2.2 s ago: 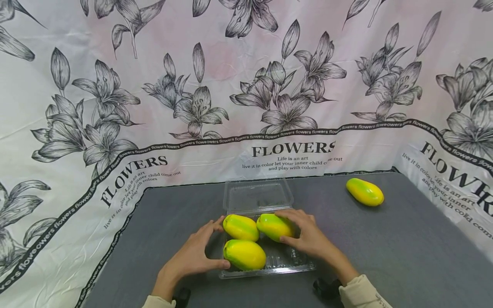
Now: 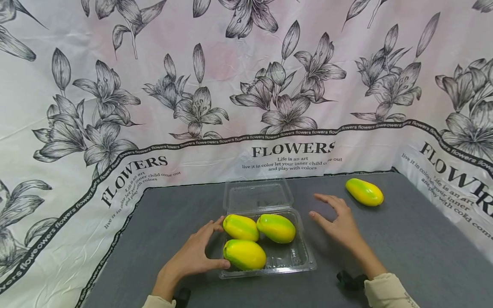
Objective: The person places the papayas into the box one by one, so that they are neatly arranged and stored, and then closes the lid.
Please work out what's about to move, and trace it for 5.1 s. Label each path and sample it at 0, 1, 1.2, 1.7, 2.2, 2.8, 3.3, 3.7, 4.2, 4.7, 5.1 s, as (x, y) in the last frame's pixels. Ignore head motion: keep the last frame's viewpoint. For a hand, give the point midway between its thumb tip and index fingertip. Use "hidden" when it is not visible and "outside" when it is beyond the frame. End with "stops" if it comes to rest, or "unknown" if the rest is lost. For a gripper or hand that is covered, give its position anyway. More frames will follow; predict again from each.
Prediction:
yellow-green papaya: (364, 192) (364, 192) (364, 192) (364, 190) (364, 190) (363, 191) (364, 191) (365, 190) (366, 191) (360, 190) (353, 190)
right hand: (314, 204) (348, 187) (351, 184) (359, 182) (363, 182) (363, 180) (364, 184) (366, 185) (366, 186) (360, 186) (355, 187)

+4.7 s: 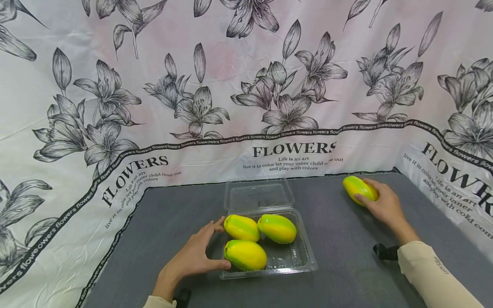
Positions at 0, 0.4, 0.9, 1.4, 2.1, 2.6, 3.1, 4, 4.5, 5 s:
yellow-green papaya: (361, 191) (354, 191) (346, 191) (336, 192) (321, 195) (305, 206) (293, 215) (283, 243) (283, 248) (283, 248)
right hand: (362, 186) (356, 187) (346, 188) (338, 190) (324, 192) (309, 203) (298, 214) (288, 242) (287, 247) (287, 248)

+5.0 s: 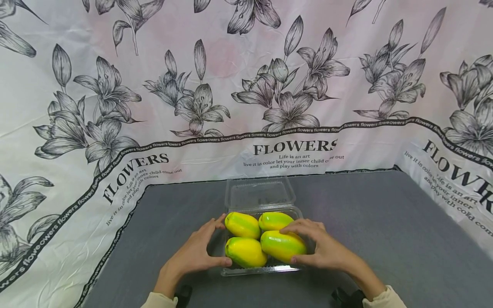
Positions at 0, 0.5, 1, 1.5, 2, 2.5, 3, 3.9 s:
right hand: (288, 245) (293, 233) (303, 206) (297, 190) (291, 187) (289, 186) (290, 180) (294, 179)

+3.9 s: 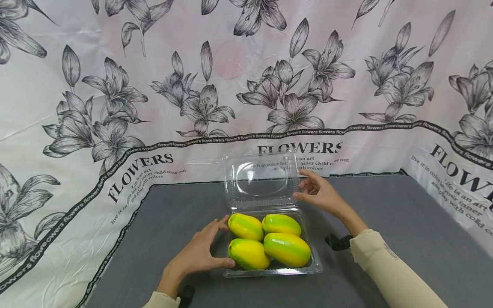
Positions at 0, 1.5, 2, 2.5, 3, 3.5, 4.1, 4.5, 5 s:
left hand: (237, 244) (237, 237) (234, 231) (236, 231) (226, 224) (234, 236) stops
right hand: (299, 181) (309, 205) (312, 216) (312, 220) (312, 218) (311, 224) (313, 232) (311, 235) (311, 239)

